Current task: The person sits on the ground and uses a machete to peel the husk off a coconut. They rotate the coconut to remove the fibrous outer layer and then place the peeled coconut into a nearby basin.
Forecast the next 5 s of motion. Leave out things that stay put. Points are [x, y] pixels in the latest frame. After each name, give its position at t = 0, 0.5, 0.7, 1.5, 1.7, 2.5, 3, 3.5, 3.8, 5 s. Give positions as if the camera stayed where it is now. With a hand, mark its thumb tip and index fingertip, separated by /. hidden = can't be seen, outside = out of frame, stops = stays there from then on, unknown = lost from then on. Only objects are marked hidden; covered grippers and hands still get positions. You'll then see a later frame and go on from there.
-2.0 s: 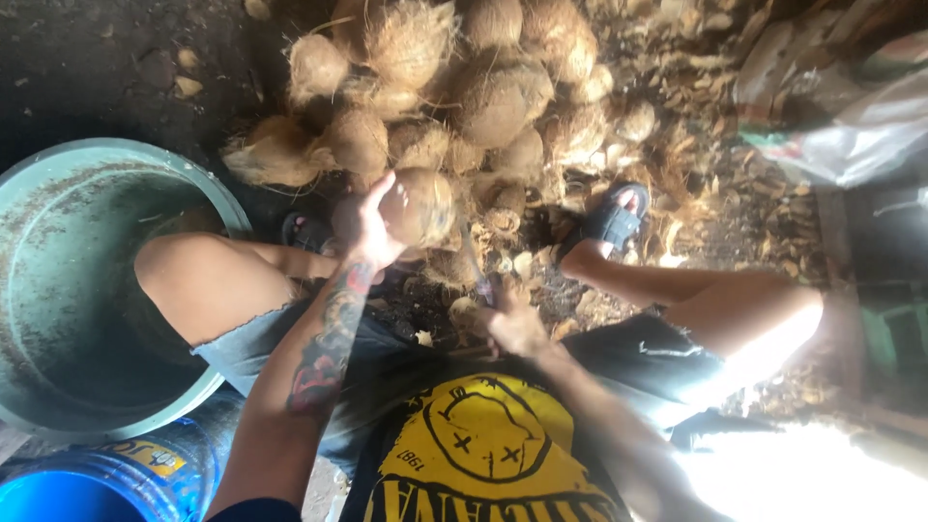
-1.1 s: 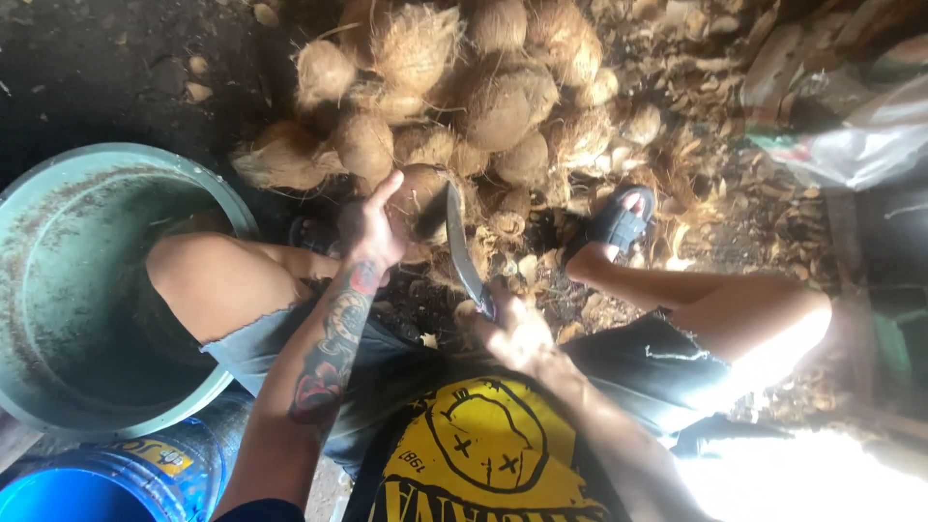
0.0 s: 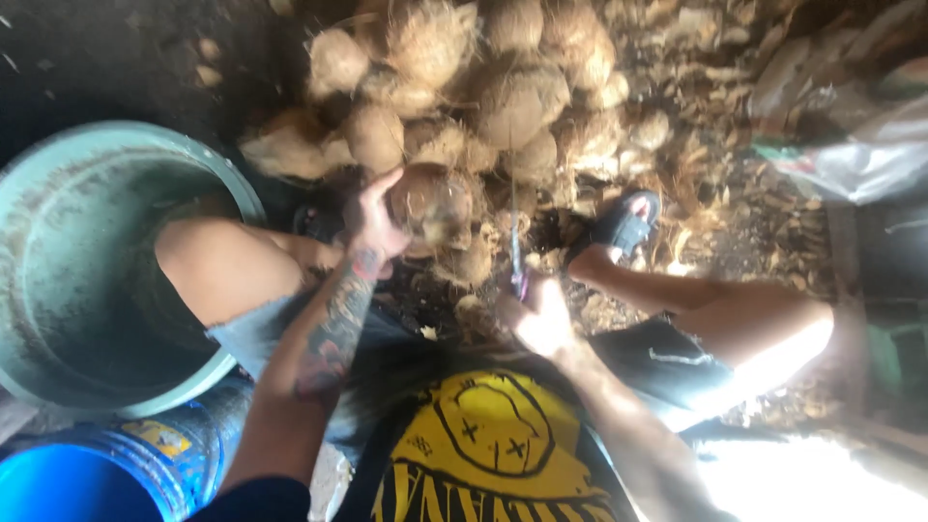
machete: [516, 246] [509, 271] [542, 230] [463, 234] [497, 206] [582, 261] [518, 242] [485, 251] [552, 313] [528, 303]
brown coconut with white nicks: [431, 204] [408, 194] [422, 212] [416, 182] [415, 193] [431, 224] [428, 200] [433, 209] stops
left hand: [407, 196]/[416, 174] [376, 160]/[400, 160] [395, 164]/[400, 172] [402, 194]/[384, 158] [400, 162]/[389, 168] [422, 183]/[414, 194] [410, 154]/[405, 165] [421, 169]/[437, 176] [414, 177]/[418, 181] [413, 178]/[421, 174]
right hand: [503, 306]/[499, 309] [498, 309]/[495, 301] [510, 304]/[509, 299] [451, 306]/[440, 291] [441, 340]/[450, 347] [503, 311]/[506, 320] [493, 302]/[491, 291] [463, 306]/[470, 306] [482, 316]/[476, 311] [489, 310]/[478, 312]

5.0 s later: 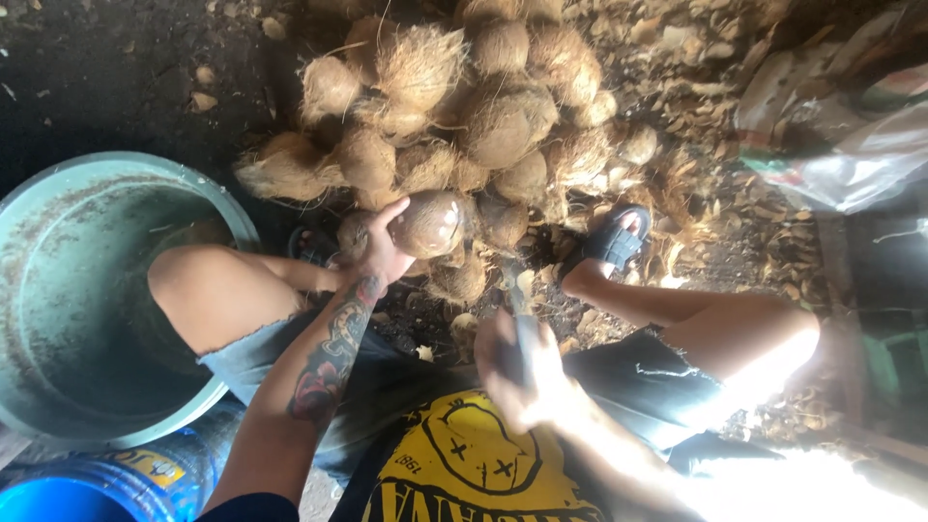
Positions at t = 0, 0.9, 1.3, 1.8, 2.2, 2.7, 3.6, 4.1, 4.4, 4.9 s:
machete: [519, 319] [471, 261] [556, 298] [508, 281] [466, 275] [489, 297] [501, 266] [480, 279] [496, 245] [476, 258]
brown coconut with white nicks: [428, 223] [427, 223] [428, 248] [440, 264] [430, 242] [421, 228] stops
left hand: [404, 197]/[412, 191] [415, 186]/[410, 200] [428, 214]/[418, 221] [439, 227]/[448, 227] [432, 210]/[436, 213] [419, 213]/[419, 207] [441, 190]/[425, 193] [418, 199]/[427, 190] [400, 206]/[412, 192] [404, 199]/[417, 190]
right hand: [480, 327]/[470, 329] [479, 324]/[477, 317] [495, 340]/[490, 319] [499, 321]/[491, 316] [488, 331]/[486, 311] [485, 323]/[478, 305] [479, 320]/[477, 305] [473, 319]/[472, 308] [491, 296]/[483, 291] [468, 304]/[467, 299]

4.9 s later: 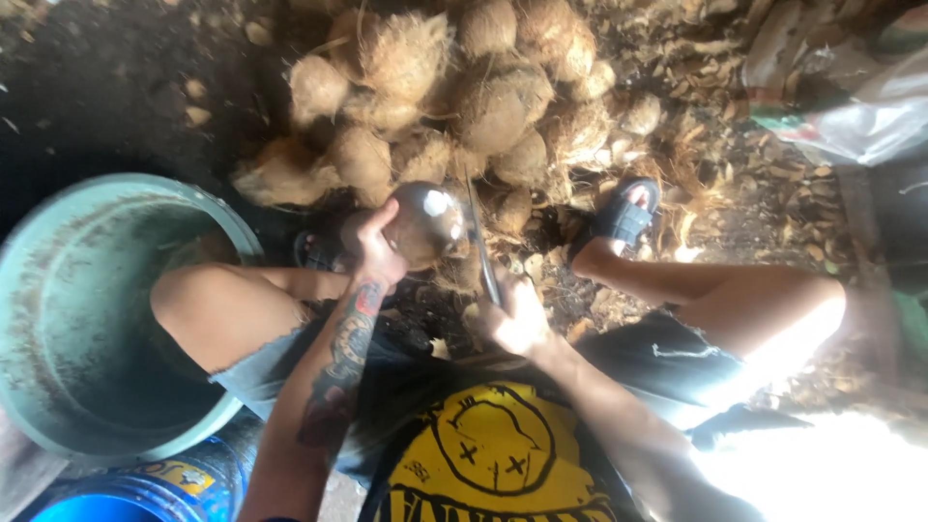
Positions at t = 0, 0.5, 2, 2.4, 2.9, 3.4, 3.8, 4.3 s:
machete: [483, 254] [474, 242] [470, 269] [542, 268] [504, 267] [503, 230] [472, 257] [464, 275]
brown coconut with white nicks: [423, 223] [430, 220] [415, 224] [429, 239] [450, 233] [416, 216] stops
left hand: [403, 202]/[416, 191] [408, 197]/[422, 191] [388, 185]/[399, 199] [405, 199]/[419, 208] [431, 215]/[432, 217] [371, 191]/[399, 184] [390, 190]/[403, 195] [392, 190]/[400, 196]
right hand: [479, 302]/[478, 296] [478, 305]/[474, 277] [485, 320]/[487, 321] [484, 295]/[472, 264] [488, 312]/[480, 312] [500, 297]/[490, 282] [464, 321]/[472, 301] [480, 342]/[478, 327]

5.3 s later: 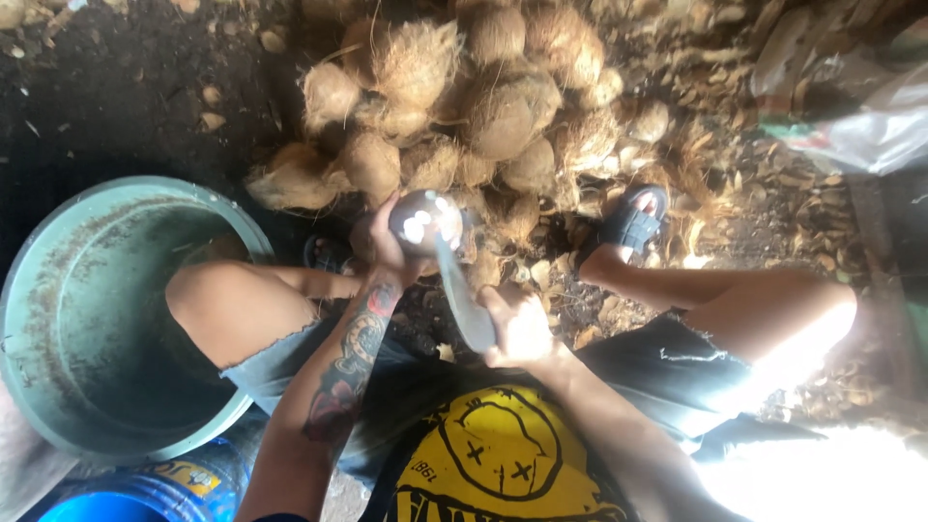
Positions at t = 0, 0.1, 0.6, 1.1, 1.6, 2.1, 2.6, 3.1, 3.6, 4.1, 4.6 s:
machete: [463, 297] [468, 259] [486, 266] [465, 279] [530, 251] [498, 236] [482, 244] [468, 256] [485, 238] [525, 229] [490, 238]
brown coconut with white nicks: [426, 223] [428, 222] [431, 236] [438, 221] [448, 242] [444, 234] [450, 244] [448, 239] [462, 251] [460, 247] [453, 239]
left hand: [402, 188]/[417, 197] [404, 195]/[418, 207] [409, 198]/[420, 208] [415, 188]/[426, 203] [423, 200]/[429, 206] [419, 199]/[431, 206] [435, 210]/[454, 215] [427, 207]/[449, 214] [446, 216]/[456, 227] [436, 227]/[472, 207] [425, 213]/[441, 209]
right hand: [474, 338]/[478, 299] [478, 322]/[479, 298] [482, 319]/[486, 297] [483, 322]/[487, 281] [513, 271]/[521, 257] [497, 268]/[499, 254] [485, 280]/[490, 258] [473, 295]/[486, 259] [478, 275]/[485, 258] [514, 242]/[499, 256] [484, 270]/[490, 259]

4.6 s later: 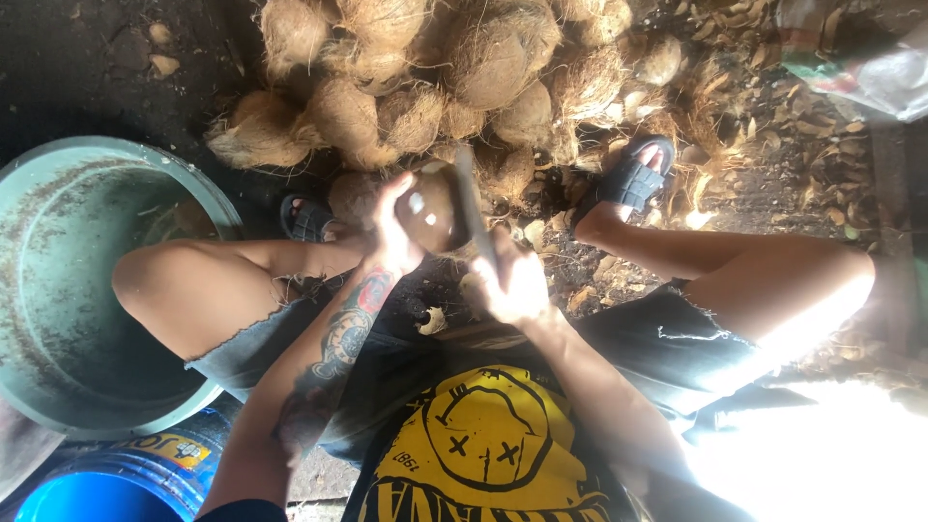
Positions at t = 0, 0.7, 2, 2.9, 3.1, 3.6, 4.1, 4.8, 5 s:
machete: [474, 210] [463, 186] [480, 204] stops
brown coconut with white nicks: [434, 212] [383, 182] [324, 168] [79, 278] [157, 248] [170, 228] [181, 224] stops
left hand: [401, 184]/[420, 177] [365, 148]/[368, 138] [300, 152]/[330, 146] [210, 345]/[229, 351] [229, 337]/[227, 342] [236, 342]/[236, 345] [247, 349]/[263, 364] [147, 286]/[166, 284] [96, 130]/[108, 123]
right hand: [467, 248]/[475, 233] [468, 245]/[477, 211] [335, 154]/[349, 132] [133, 274]/[92, 231] [217, 254]/[171, 223] [234, 226]/[201, 204] [242, 217]/[239, 203] [126, 100]/[117, 115] outside

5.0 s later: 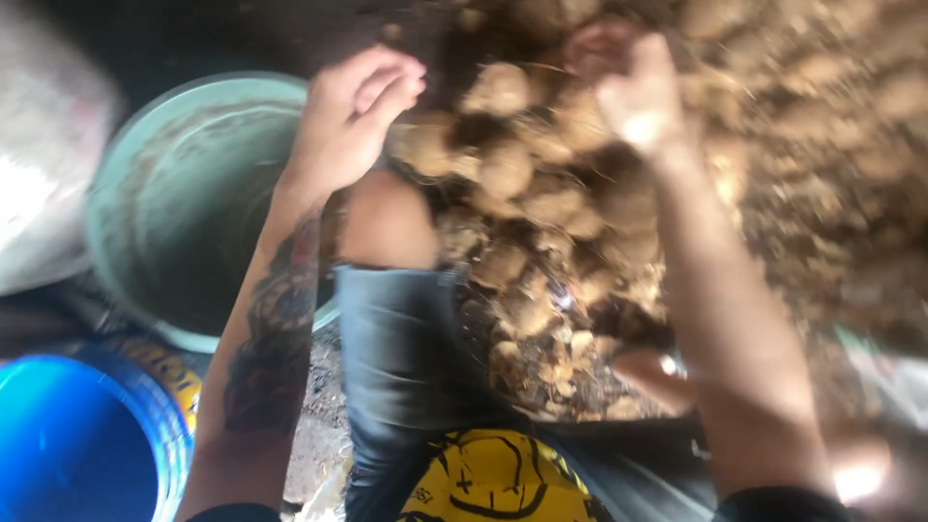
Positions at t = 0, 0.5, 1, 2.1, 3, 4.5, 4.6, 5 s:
fibrous tan coconut: [505, 168] [505, 168] [487, 160] [561, 251] [594, 255] [537, 304] [531, 300] [580, 266]
tuft of coconut husk: hidden hidden hidden hidden hidden [789, 218] [840, 236] hidden
left hand: [411, 86]/[413, 85] [515, 129]/[523, 122] [424, 53]/[439, 50] [524, 221]/[542, 213] [555, 216]/[556, 204] [540, 326]/[533, 288] [529, 319]/[520, 290] [552, 232]/[548, 244]
right hand: [575, 63]/[560, 50] [576, 238]/[584, 224] [472, 207]/[470, 150] [613, 269]/[662, 227] [620, 232]/[646, 223] [827, 223]/[784, 216] [880, 238]/[855, 237] [754, 323]/[764, 316]

